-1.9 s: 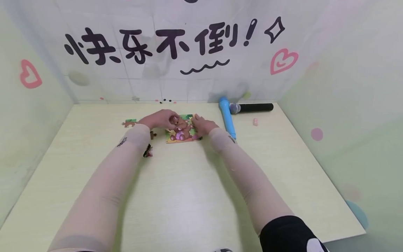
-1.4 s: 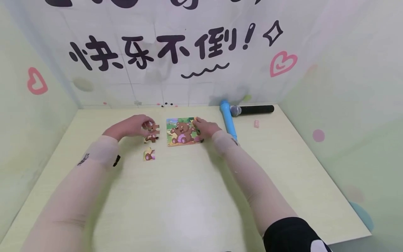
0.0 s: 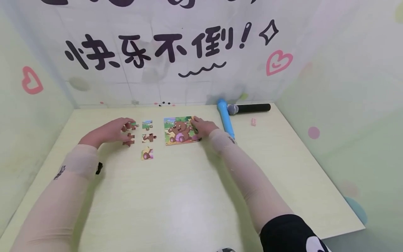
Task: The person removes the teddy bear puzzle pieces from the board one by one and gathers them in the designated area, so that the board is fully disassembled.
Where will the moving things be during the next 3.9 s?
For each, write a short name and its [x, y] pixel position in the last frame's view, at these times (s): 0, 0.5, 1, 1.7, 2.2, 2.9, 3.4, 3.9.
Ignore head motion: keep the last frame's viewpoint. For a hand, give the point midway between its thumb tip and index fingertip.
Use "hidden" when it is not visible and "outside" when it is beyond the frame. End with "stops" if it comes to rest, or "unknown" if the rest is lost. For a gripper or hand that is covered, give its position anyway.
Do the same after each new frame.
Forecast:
purple and brown bear-belly puzzle piece: [183, 138] [183, 138] [183, 138] [184, 137] [183, 137] [182, 135] [180, 132] [163, 134]
left hand: [134, 132] [165, 131] [182, 139] [182, 138] [180, 138] [181, 137] [177, 136] [161, 135]

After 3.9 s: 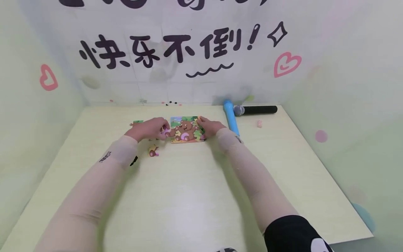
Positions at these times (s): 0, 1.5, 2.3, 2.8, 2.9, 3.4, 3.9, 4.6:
purple and brown bear-belly puzzle piece: [169, 132] [134, 152] stops
left hand: [167, 133] [132, 154] [133, 150] [158, 135] [164, 133] [190, 128] [193, 125] [194, 124]

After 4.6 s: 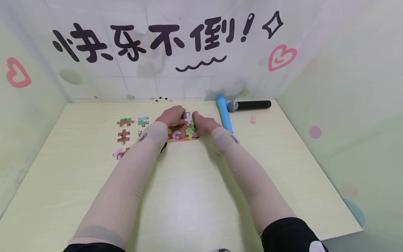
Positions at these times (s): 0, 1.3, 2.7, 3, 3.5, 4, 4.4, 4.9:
dark green foliage corner puzzle piece: [188, 116] [187, 116] [158, 112] [137, 112] [111, 119] [107, 123] stops
left hand: [185, 121] [184, 122] [158, 113] [136, 113] [107, 117] [103, 119] stops

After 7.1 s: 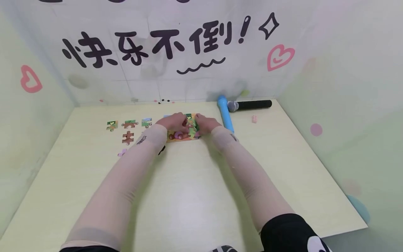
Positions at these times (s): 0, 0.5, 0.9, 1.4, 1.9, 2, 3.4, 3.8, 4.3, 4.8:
green and brown bear-paw puzzle piece: [191, 124] [191, 123] [190, 123] [188, 123] [173, 123] [169, 124] [112, 140] stops
left hand: [187, 130] [188, 126] [188, 127] [184, 124] [170, 124] [166, 124] [109, 141] [108, 141] [143, 129] [181, 133]

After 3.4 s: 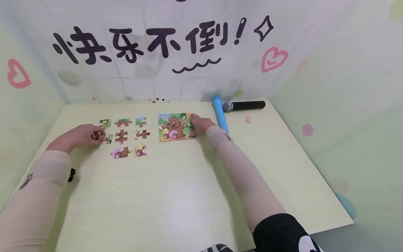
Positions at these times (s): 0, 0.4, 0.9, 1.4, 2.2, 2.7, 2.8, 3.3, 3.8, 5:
light green grass corner puzzle piece: [188, 132] [188, 132] [188, 132] [188, 132] [188, 132] [188, 131] [188, 131] [187, 129] [179, 129] [103, 147]
left hand: [101, 140] [101, 140] [138, 128] [176, 132] [186, 135] [185, 133] [185, 133] [184, 132] [173, 130] [98, 149]

